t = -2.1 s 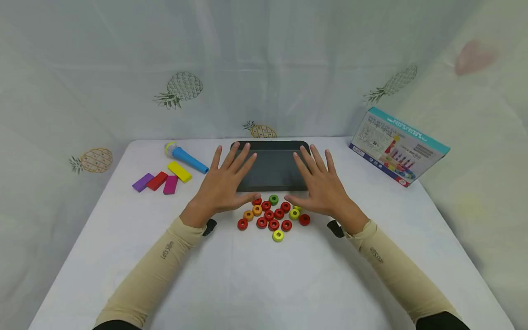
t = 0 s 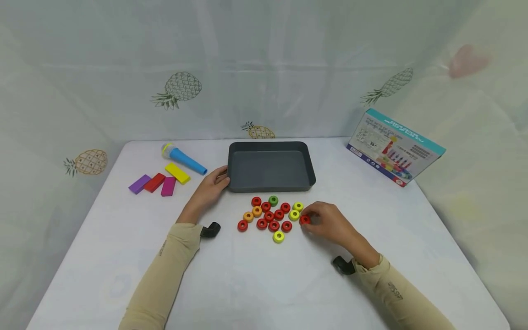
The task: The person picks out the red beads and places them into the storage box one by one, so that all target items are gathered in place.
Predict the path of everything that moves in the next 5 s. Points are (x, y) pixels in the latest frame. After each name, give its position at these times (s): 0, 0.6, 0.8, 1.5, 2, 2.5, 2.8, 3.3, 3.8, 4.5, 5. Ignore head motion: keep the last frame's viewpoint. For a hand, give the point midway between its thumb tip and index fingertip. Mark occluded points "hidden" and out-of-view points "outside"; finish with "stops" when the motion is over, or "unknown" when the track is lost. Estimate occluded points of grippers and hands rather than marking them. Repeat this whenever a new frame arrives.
red bead: (305, 220) (306, 208) (306, 201) (301, 180) (297, 176) (294, 176) stops
right hand: (304, 224) (306, 209) (305, 204) (301, 181) (296, 177) (295, 178) (295, 179) (294, 180) (297, 176) (292, 200) (286, 226)

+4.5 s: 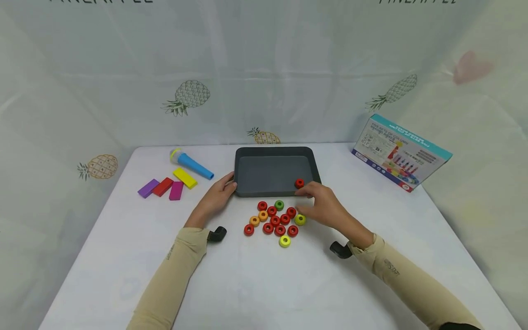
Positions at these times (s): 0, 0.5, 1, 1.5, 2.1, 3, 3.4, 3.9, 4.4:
red bead: (293, 231) (293, 231) (293, 229) (293, 229) (292, 224) (288, 196) (287, 183) stops
right hand: (298, 204) (292, 230) (291, 235) (291, 234) (290, 228) (286, 200) (285, 186) stops

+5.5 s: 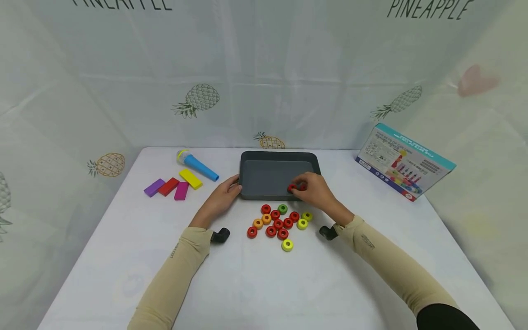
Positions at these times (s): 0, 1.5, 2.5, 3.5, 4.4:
red bead: (295, 216) (295, 216) (297, 213) (298, 194) (299, 177)
right hand: (294, 189) (295, 220) (296, 217) (298, 197) (300, 178)

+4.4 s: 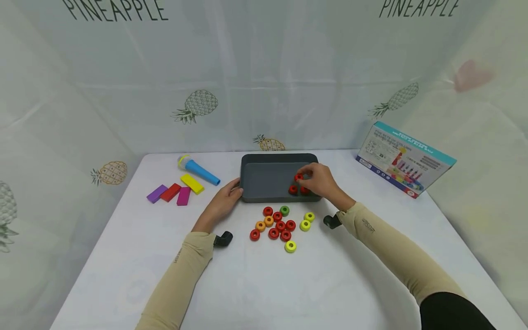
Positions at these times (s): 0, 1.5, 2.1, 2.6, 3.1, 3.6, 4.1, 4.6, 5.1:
red bead: (290, 225) (290, 225) (290, 225) (290, 225) (291, 223) (291, 223) (290, 222) (290, 209) (287, 192)
right hand: (300, 179) (300, 180) (297, 191) (292, 213) (291, 227) (291, 226) (291, 224) (292, 213) (288, 195)

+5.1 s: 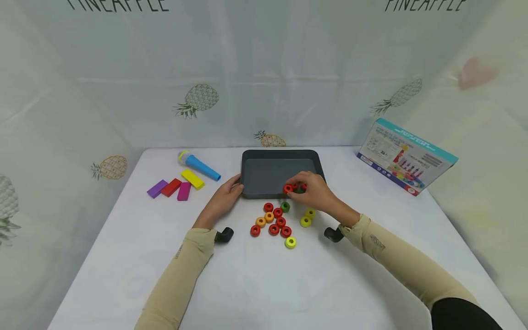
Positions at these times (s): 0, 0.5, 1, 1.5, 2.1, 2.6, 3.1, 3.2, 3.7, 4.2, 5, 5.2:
red bead: (288, 189) (289, 179) stops
red bead: (285, 232) (285, 232) (285, 232) (285, 232) (285, 232) (285, 232) (285, 232) (285, 232) (285, 232) (286, 231) (288, 205) (288, 190)
right hand: (289, 192) (290, 181) (291, 178) (290, 175) (292, 175) (294, 175) (292, 185) (291, 192) (286, 231) (285, 237) (288, 208) (288, 194)

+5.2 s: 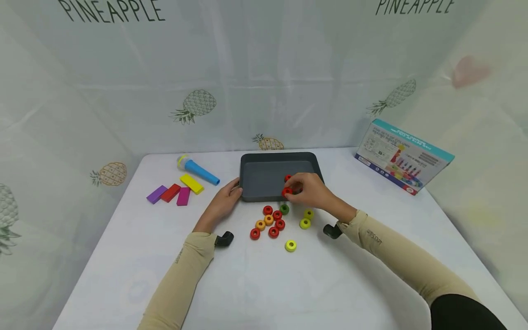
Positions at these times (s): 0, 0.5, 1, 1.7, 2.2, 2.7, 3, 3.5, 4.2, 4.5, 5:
red bead: (286, 192) (280, 182) stops
red bead: (273, 233) (273, 233) (273, 233) (273, 233) (273, 233) (273, 233) (273, 233) (273, 232) (273, 232) (274, 227) (277, 205)
right hand: (287, 196) (280, 184) (277, 184) (278, 186) (280, 183) (275, 196) (273, 216) (271, 237) (272, 236) (273, 232) (277, 210)

